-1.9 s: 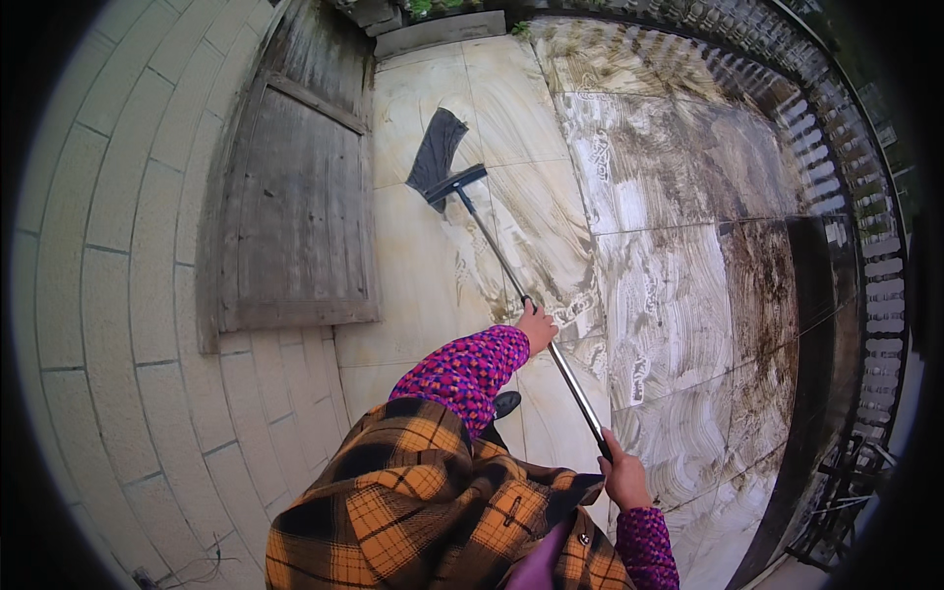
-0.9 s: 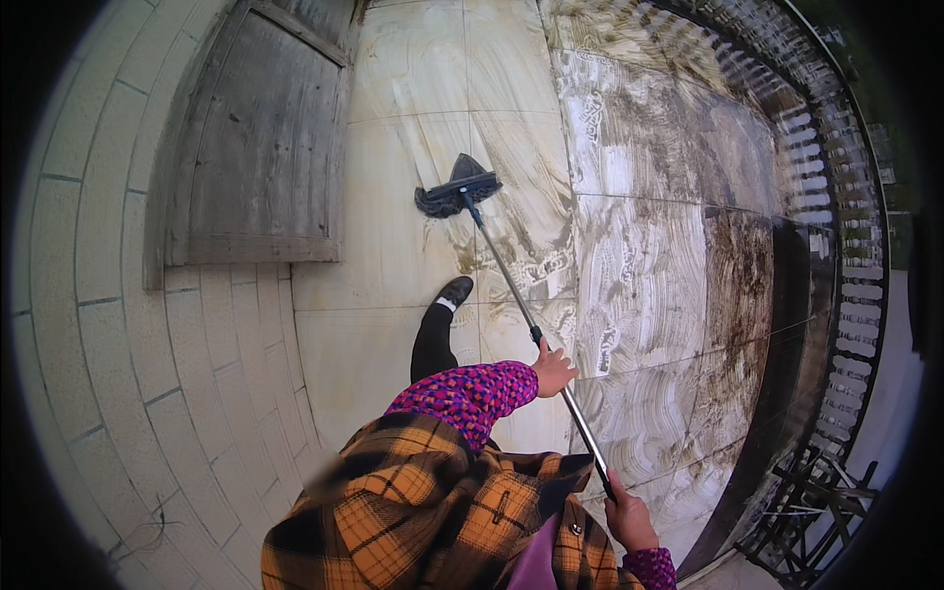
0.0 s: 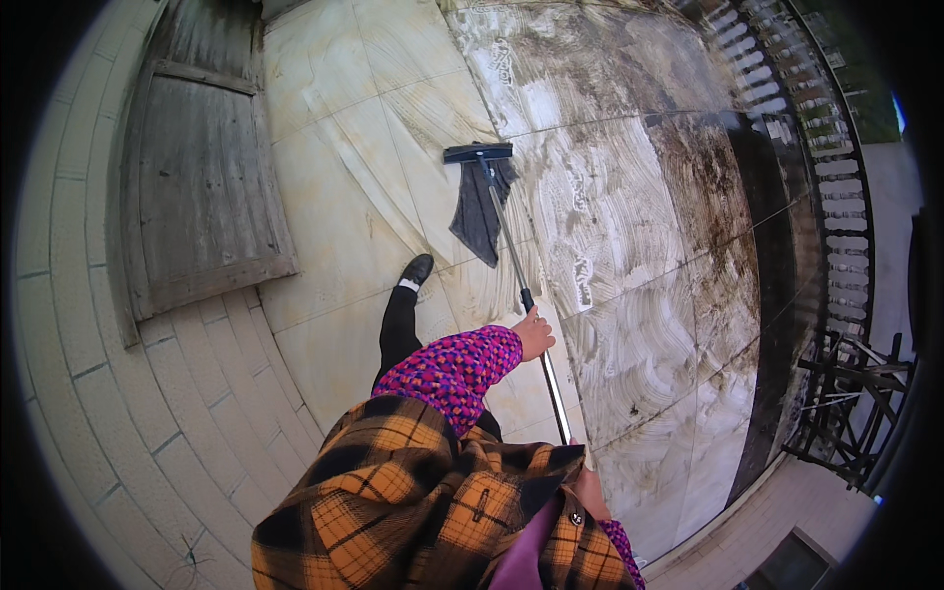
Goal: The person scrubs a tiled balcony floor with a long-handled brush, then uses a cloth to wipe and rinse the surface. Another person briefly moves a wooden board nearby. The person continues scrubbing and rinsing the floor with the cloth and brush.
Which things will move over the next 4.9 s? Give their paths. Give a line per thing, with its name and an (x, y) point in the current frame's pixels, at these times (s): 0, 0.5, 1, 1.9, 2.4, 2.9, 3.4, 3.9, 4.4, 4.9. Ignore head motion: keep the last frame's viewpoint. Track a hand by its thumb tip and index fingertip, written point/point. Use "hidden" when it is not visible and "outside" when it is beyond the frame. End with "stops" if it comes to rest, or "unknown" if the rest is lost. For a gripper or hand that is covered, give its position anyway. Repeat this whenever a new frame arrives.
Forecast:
long-handled floor brush: (521, 280) (493, 226) (555, 437) (376, 216) (380, 288) (368, 243) (423, 375) (584, 488) (602, 505) (563, 501)
dark grey cloth: (481, 204) (454, 124) (543, 327) (379, 150) (354, 153) (353, 146) (342, 221) (495, 367) (539, 380) (557, 378)
left hand: (539, 348)/(542, 344) (507, 278)/(514, 268) (575, 523)/(576, 521) (414, 257)/(414, 255) (428, 327)/(428, 327) (398, 277)/(403, 272) (468, 420)/(470, 414) (608, 526)/(612, 517) (604, 534)/(612, 529) (538, 523)/(540, 517)
right hand: (564, 471)/(577, 439) (553, 401)/(559, 360) outside (459, 368)/(458, 327) (492, 446)/(488, 412) (420, 406)/(423, 367) (511, 534)/(515, 504) outside outside outside

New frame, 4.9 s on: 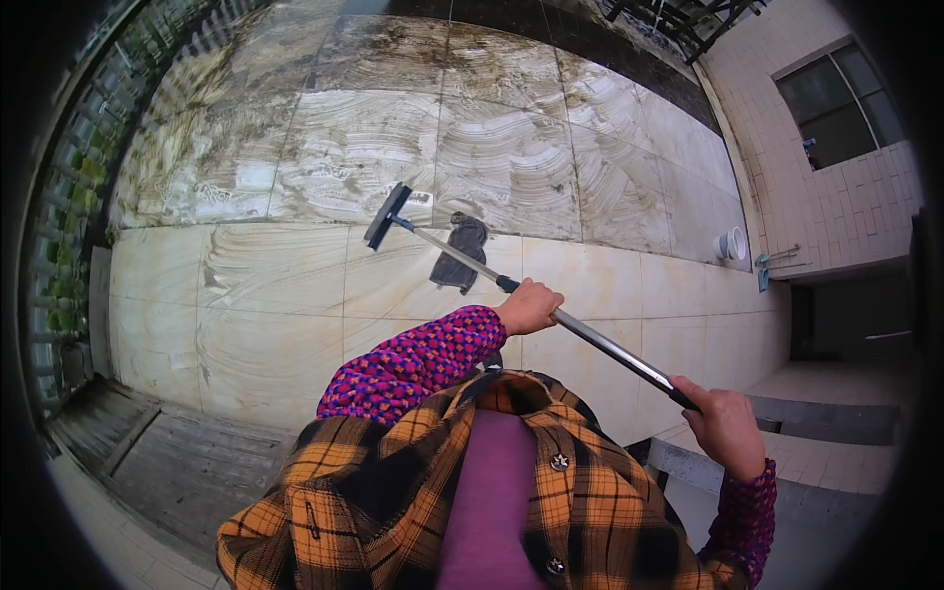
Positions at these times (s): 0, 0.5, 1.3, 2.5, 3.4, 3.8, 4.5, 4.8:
long-handled floor brush: (506, 283) (538, 326) (600, 434) (593, 465) (698, 336) (717, 295) (760, 260) (729, 256)
dark grey cloth: (460, 252) (460, 252) (553, 336) (555, 344) (603, 246) (620, 234) (585, 241) (585, 241)
left hand: (553, 318)/(546, 313) (516, 369)/(511, 358) (569, 513)/(574, 501) (536, 549)/(532, 543) (520, 309)/(528, 295) (456, 231)/(453, 215) (603, 245)/(599, 235) (604, 261)/(602, 252)
right hand: (692, 415)/(679, 379) (613, 454)/(607, 426) outside/(630, 570) outside (611, 469)/(622, 455) (683, 432)/(697, 420) (680, 325)/(680, 329) (663, 320)/(662, 324)

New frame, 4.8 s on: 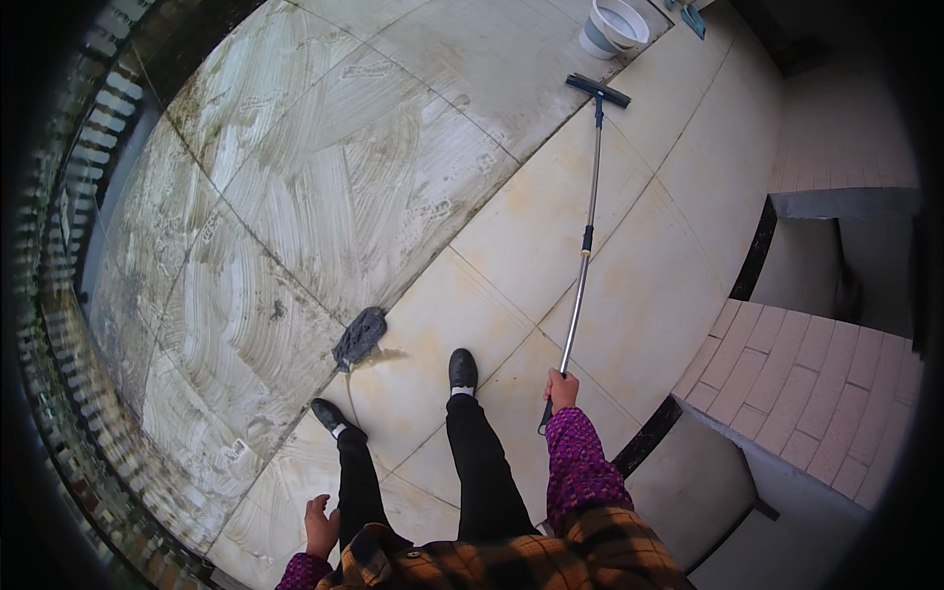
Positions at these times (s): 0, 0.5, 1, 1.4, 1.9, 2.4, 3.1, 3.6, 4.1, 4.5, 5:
long-handled floor brush: (587, 240) (476, 277) (290, 335) stops
dark grey cloth: (360, 338) (360, 338) (353, 345) (294, 384) (295, 352) (275, 351) (269, 322) (243, 330) (272, 345) (268, 326) (256, 355)
left hand: (337, 512)/(327, 497) (364, 444)/(359, 431) (346, 437)/(345, 431) (302, 396)/(317, 388) (294, 369)/(294, 354) (257, 357)/(274, 341) (250, 342)/(246, 342) (244, 356)/(261, 340) (245, 343)/(249, 341) (256, 341)/(250, 340) (251, 349)/(260, 353)
right hand: (550, 370)/(551, 378) (495, 372)/(503, 371) (364, 353)/(362, 349) (305, 415)/(294, 414) (279, 333)/(278, 322) (251, 339)/(247, 316) (261, 300)/(269, 305) (230, 331)/(236, 327) (263, 326)/(268, 331) (274, 326)/(278, 318) (242, 370)/(233, 366)

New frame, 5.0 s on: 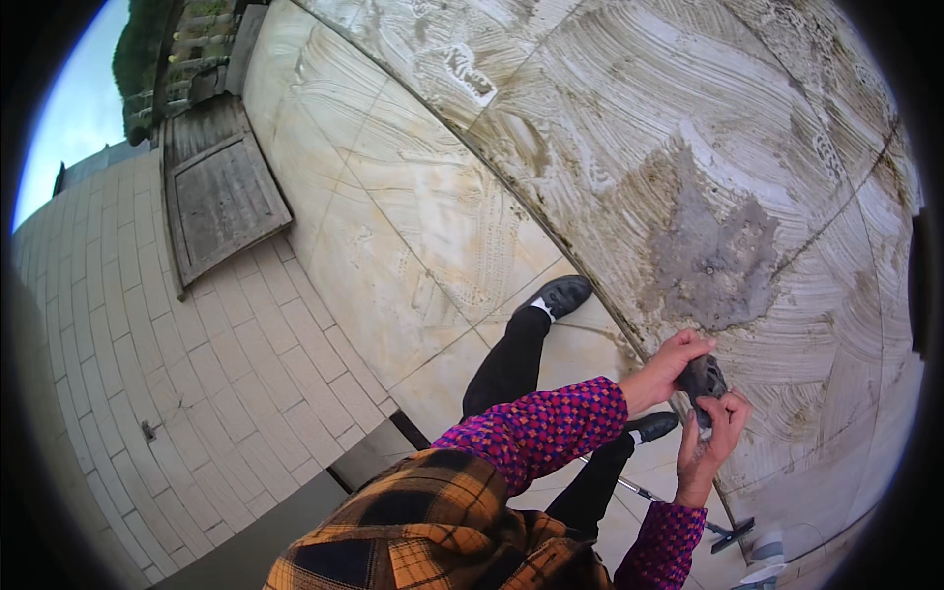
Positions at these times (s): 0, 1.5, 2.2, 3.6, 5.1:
dark grey cloth: (702, 385) (718, 444) (701, 481) (725, 399) (625, 437)
left hand: (710, 341)/(698, 348) (700, 406)/(709, 421) (671, 545)/(675, 537) (688, 461)/(693, 462) (607, 457)/(626, 437)
right hand: (697, 411)/(711, 396) (731, 490)/(776, 408) (731, 416)/(715, 422) (770, 355)/(760, 340) (604, 448)/(602, 452)

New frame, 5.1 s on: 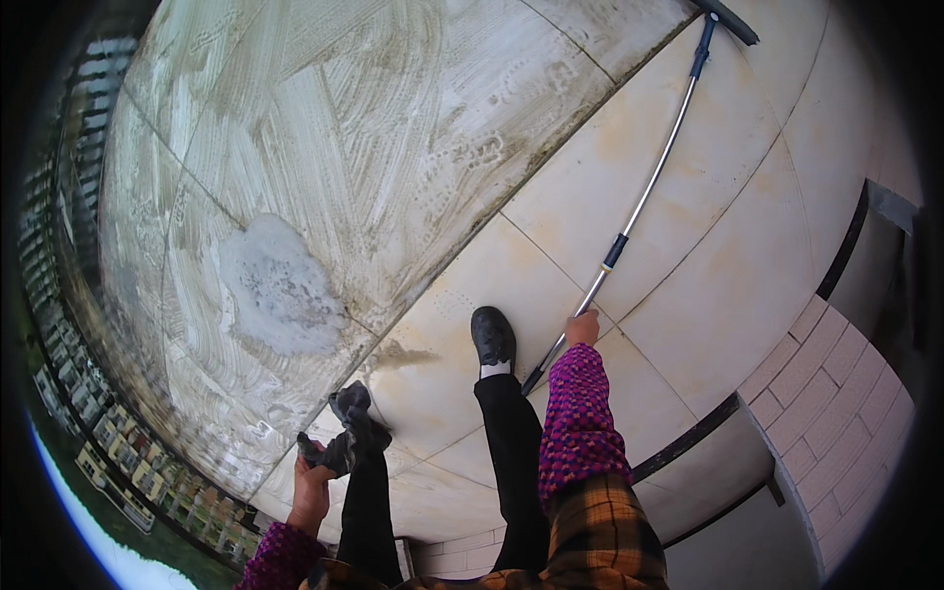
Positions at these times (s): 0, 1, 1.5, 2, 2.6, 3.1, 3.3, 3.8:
long-handled floor brush: (617, 251) (762, 478) hidden hidden outside outside outside outside
dark grey cloth: (350, 432) (257, 492) outside (281, 576) (262, 551) (290, 540) (286, 535) hidden
left hand: (327, 475)/(321, 448) (246, 508)/(232, 487) (172, 589)/(170, 584) (243, 576)/(247, 570) (239, 556)/(249, 550) (274, 545)/(280, 535) (266, 542)/(273, 533) (203, 551)/(211, 537)
right hand: (574, 318)/(588, 314) (670, 533)/(672, 533) outside outside (658, 582)/(674, 565) (663, 550)/(678, 530) (669, 547)/(684, 528) (647, 547)/(656, 529)

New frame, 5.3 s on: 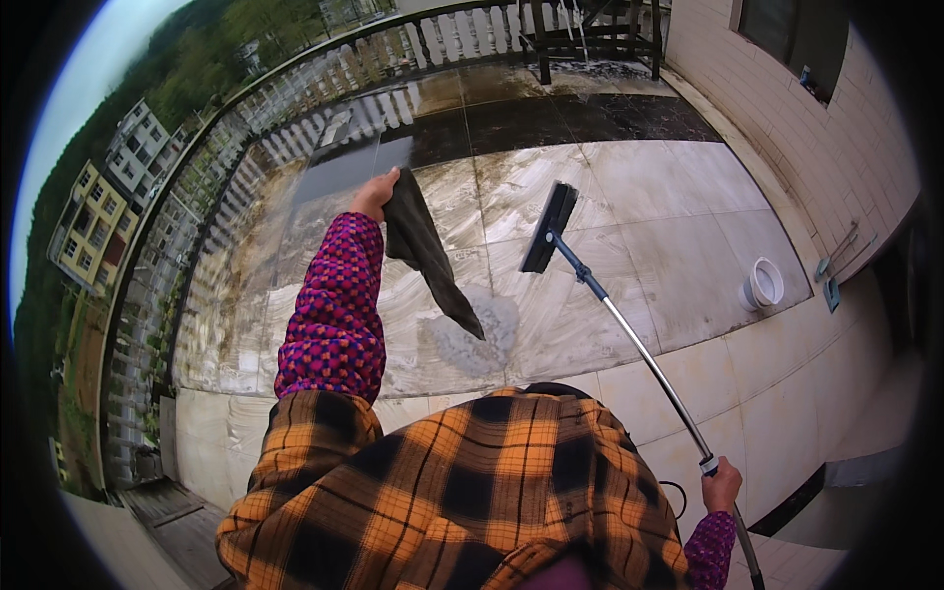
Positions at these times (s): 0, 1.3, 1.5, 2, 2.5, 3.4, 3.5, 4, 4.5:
long-handled floor brush: (662, 382) (601, 359) (615, 358) (655, 359) (660, 358) (651, 310) (659, 300) (702, 305) (692, 368)
dark grey cloth: (422, 248) (413, 197) (443, 156) (481, 77) (460, 56) (492, 61) (493, 73) (538, 53) (512, 72)
left hand: (393, 164)/(404, 180) (453, 127)/(455, 117) (447, 104)/(467, 76) (440, 78)/(418, 29) (438, 73)/(441, 55) (474, 107)/(463, 75) (483, 109)/(471, 91) (482, 124)/(462, 110) (440, 90)/(437, 76)
right hand: (708, 470)/(715, 469) (681, 447)/(685, 451) (682, 445)/(685, 446) (692, 443)/(694, 442) (696, 442)/(701, 443) (693, 417)/(699, 422) (698, 417)/(704, 422) (716, 429)/(722, 435) (705, 465)/(711, 467)

